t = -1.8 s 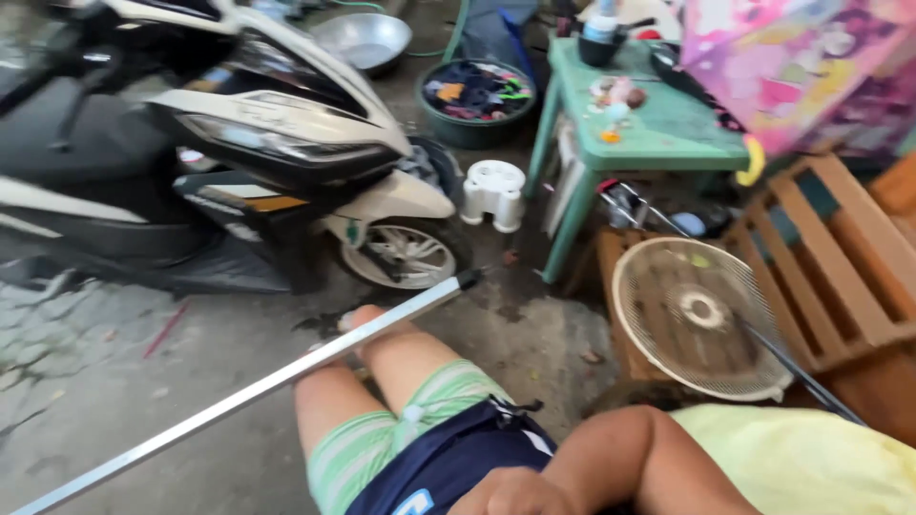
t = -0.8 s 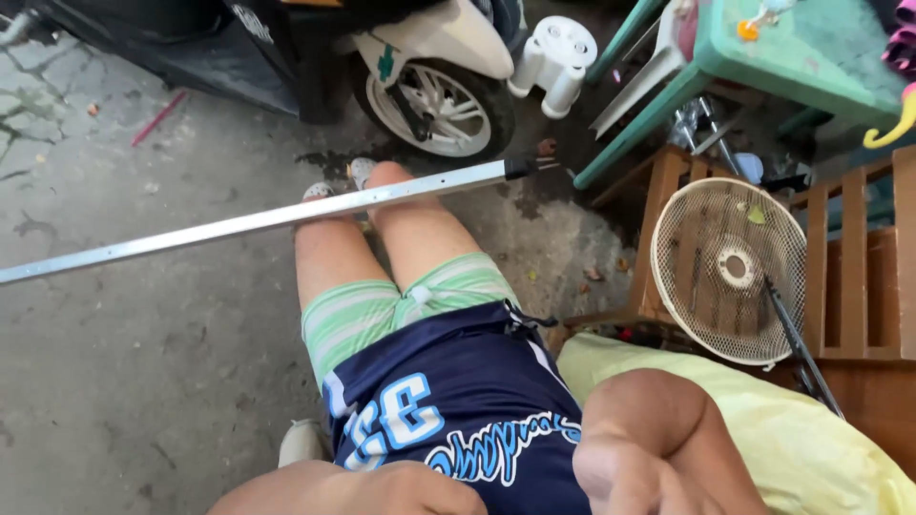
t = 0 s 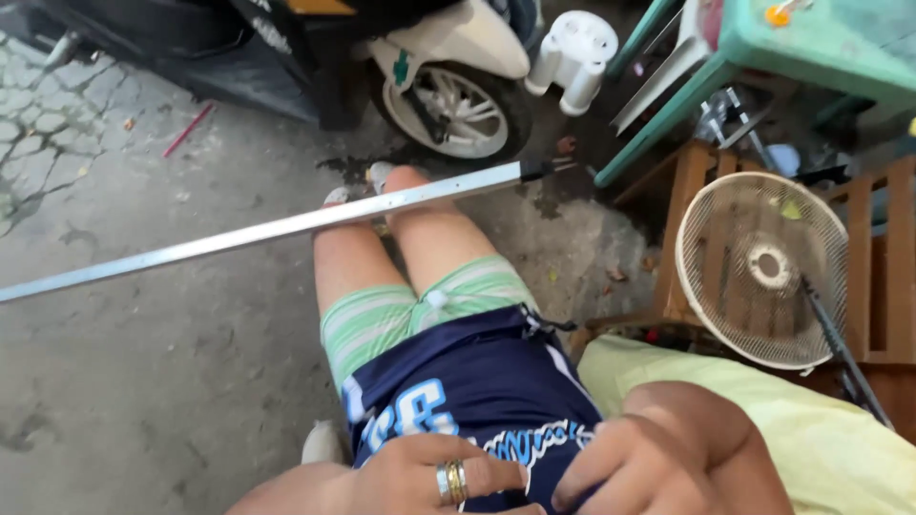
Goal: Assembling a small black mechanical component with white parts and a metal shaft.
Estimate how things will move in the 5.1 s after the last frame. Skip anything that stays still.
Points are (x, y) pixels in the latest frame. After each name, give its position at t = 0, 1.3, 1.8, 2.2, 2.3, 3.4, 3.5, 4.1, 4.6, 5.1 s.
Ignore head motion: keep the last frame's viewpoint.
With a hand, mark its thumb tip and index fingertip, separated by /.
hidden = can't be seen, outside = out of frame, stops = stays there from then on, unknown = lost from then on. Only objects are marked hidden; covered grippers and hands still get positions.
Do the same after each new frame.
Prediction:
long metal pole with black pronged tip: (279, 229) (279, 229) (275, 213) (198, 48) (156, 9) hidden hidden hidden hidden hidden
small white plastic piece: (437, 300) (436, 269) (437, 201) (435, 133) (437, 129) outside outside outside outside outside
black rubber strip: (544, 325) (529, 288) (526, 286) (494, 232) (487, 225) outside outside outside outside outside
left hand: (484, 500)/(535, 511) (442, 273)/(430, 266) (441, 202)/(419, 191) (435, 119)/(408, 106) (438, 113)/(410, 99) outside outside outside outside outside
right hand: outside (521, 304)/(526, 281) (522, 299)/(506, 292) (486, 245)/(474, 245) (476, 237)/(462, 237) outside outside outside outside outside

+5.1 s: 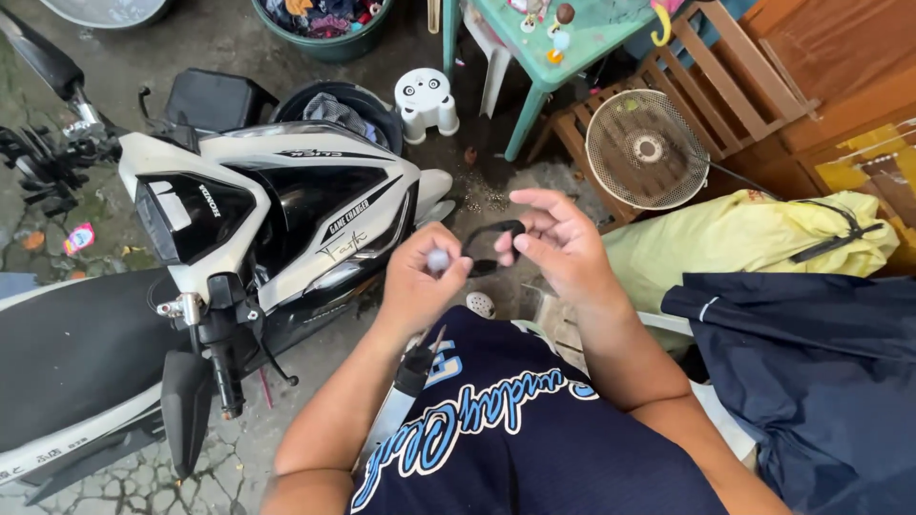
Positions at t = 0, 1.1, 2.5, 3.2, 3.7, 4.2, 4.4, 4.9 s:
long metal pole with black pronged tip: (392, 416) (392, 416) (371, 426) (371, 422) (356, 418) stops
small white plastic piece: (438, 260) (416, 261) (449, 311) (439, 319) (432, 316) (424, 315) (427, 320) (428, 324)
black rubber strip: (494, 237) (463, 245) (494, 288) (491, 314) (466, 300) (446, 306) stops
left hand: (471, 264)/(460, 264) (435, 280)/(430, 250) (436, 349)/(416, 312) (424, 340)/(413, 334) (415, 332)/(403, 328) (407, 335)/(396, 325) stops
right hand: (520, 240)/(515, 198) (498, 260)/(493, 255) (457, 318)/(443, 294) (451, 322)/(442, 306) (445, 318)/(435, 305) (432, 329)/(448, 266) (432, 333)/(440, 270) (431, 334)/(438, 286)

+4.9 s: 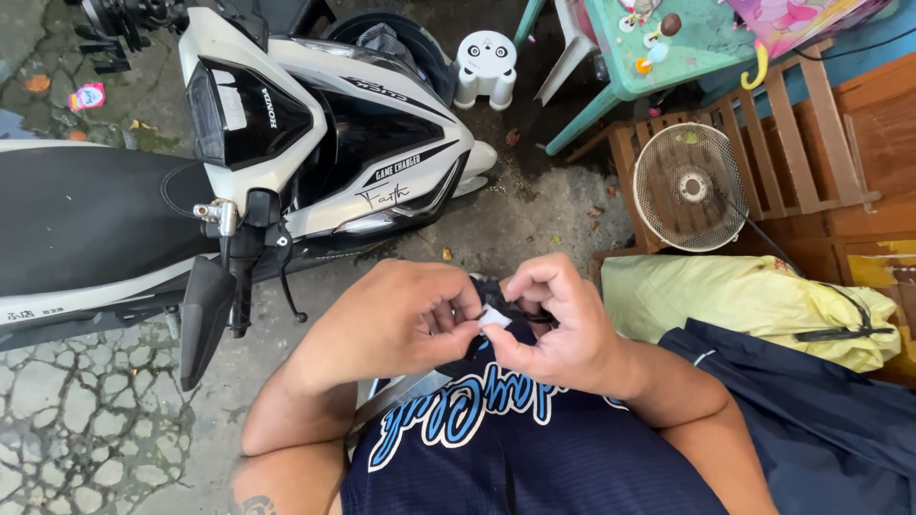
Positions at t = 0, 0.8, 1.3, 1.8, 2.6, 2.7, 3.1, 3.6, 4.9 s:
long metal pole with black pronged tip: (405, 391) (410, 393) (407, 396) (407, 397) (379, 420) (380, 421) hidden hidden (328, 476)
small white plastic piece: (492, 319) (489, 326) (498, 321) (489, 331) (498, 329) (500, 338) (494, 338) (489, 340) (438, 389)
black rubber strip: (512, 306) (500, 313) (503, 299) (487, 306) (506, 304) (506, 305) (506, 309) (498, 307) (483, 411)
left hand: (475, 333)/(468, 319) (472, 336)/(467, 324) (476, 338)/(471, 325) (469, 344)/(459, 329) (474, 374)/(488, 349) (488, 368)/(501, 339) (480, 372)/(481, 355) (483, 367)/(494, 341) (430, 425)/(424, 373)
right hand: (489, 328)/(517, 284) (510, 319)/(504, 310) (517, 304)/(493, 303) (507, 316)/(501, 314) (518, 314)/(502, 309) (522, 314)/(507, 317) (507, 327)/(495, 326) (502, 317)/(494, 318) (470, 427)/(446, 353)

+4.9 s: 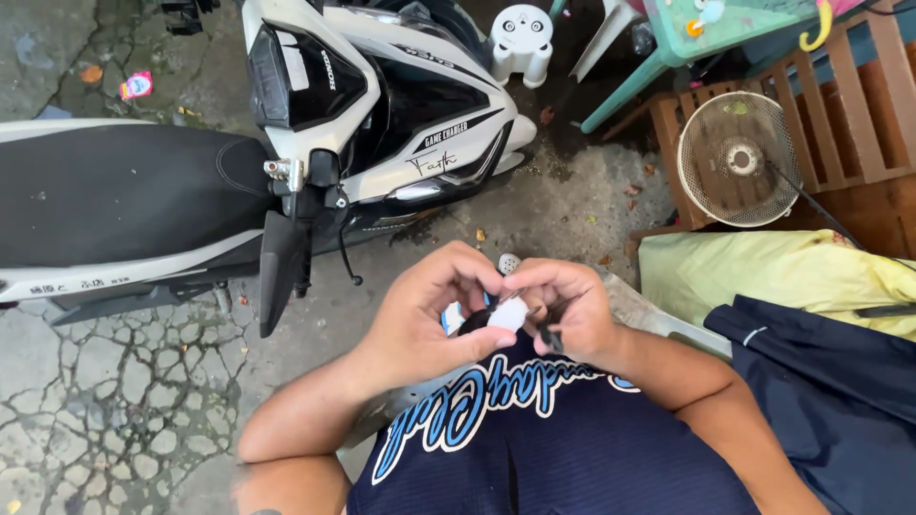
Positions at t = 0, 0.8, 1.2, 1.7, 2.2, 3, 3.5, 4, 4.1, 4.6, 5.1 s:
long metal pole with black pronged tip: (408, 396) (421, 406) (461, 394) (480, 397) (441, 384) (425, 383) (421, 382) stops
small white plastic piece: (508, 315) (512, 326) (556, 321) (570, 332) (533, 292) (514, 302) (500, 306) (509, 312) (509, 311) (516, 304) (513, 304)
black rubber strip: (550, 339) (538, 339) (579, 340) (601, 345) (563, 298) (538, 312) (525, 343) (528, 345) (536, 335) (541, 268) (532, 287)
left hand: (507, 344)/(500, 294) (516, 352)/(519, 309) (561, 343)/(565, 310) (571, 348)/(580, 322) (537, 305)/(543, 281) (514, 313)/(517, 288) (497, 315)/(502, 298) (510, 302)/(504, 292) stops
right hand: (539, 354)/(510, 288) (523, 351)/(530, 317) (554, 347)/(568, 318) (574, 354)/(583, 333) (546, 305)/(553, 290) (534, 326)/(531, 289) (519, 369)/(511, 294) (519, 367)/(517, 294) (533, 361)/(528, 290) (544, 253)/(548, 248) (532, 285)/(542, 277)

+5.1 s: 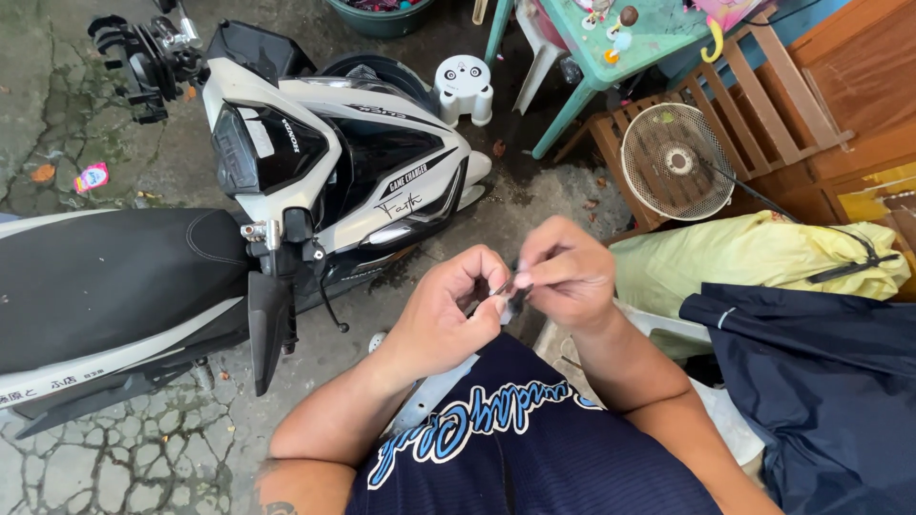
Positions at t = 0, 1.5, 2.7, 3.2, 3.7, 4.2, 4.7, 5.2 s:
small white plastic piece: (505, 309) (508, 308) (489, 312) (487, 315) (479, 307) (488, 303) stops
black rubber strip: (520, 290) (514, 304) (493, 325) (556, 337) (615, 379) (535, 347) (510, 305) (490, 301)
left hand: (502, 307)/(497, 298) (505, 329)/(516, 282) (488, 326)/(480, 304) (487, 326)/(477, 300) (476, 321)/(470, 291) (484, 314)/(481, 287) stops
right hand: (519, 289)/(526, 279) (532, 309)/(528, 293) (526, 387)/(492, 351) (582, 363)/(567, 314) (594, 384)/(594, 348) (552, 384)/(568, 327) (551, 346)/(566, 329) (508, 300)/(486, 278)

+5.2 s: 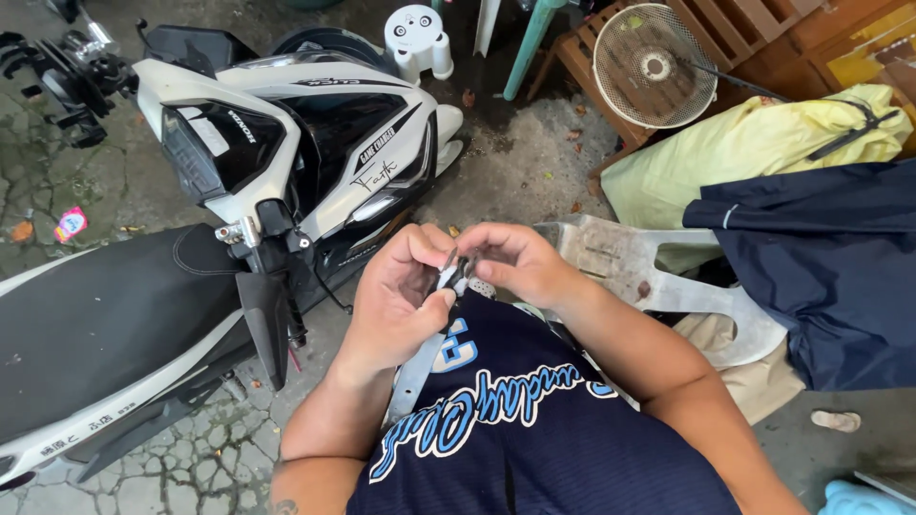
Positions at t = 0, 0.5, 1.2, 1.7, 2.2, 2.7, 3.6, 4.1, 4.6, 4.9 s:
long metal pole with black pronged tip: (412, 379) (408, 381) (405, 384) (388, 397) (374, 411) (373, 421) (407, 332) (415, 331) (416, 339) (413, 340)
small white plastic piece: (451, 276) (450, 278) (446, 288) (439, 289) (434, 288) (435, 292) (437, 299) (441, 299) (441, 300) hidden
black rubber strip: (462, 275) (476, 261) (462, 289) (453, 296) (424, 273) (379, 278) (431, 276) (418, 281) (412, 294) (399, 293)
left hand: (451, 293)/(442, 267) (448, 299)/(460, 252) (447, 305)/(445, 283) (439, 309)/(436, 284) (445, 312)/(424, 261) (442, 317)/(397, 256) (436, 326)/(423, 302) (438, 328)/(420, 306) (437, 329)/(414, 320) (427, 331)/(398, 323)
right hand: (479, 270)/(455, 253) (469, 281)/(483, 271) (462, 317)/(464, 309) (508, 313)/(479, 297) (465, 339)/(415, 303) (385, 298)/(374, 272) (420, 270)/(414, 277) (478, 290)/(463, 273) (453, 314)/(452, 294) (439, 299)/(462, 301)

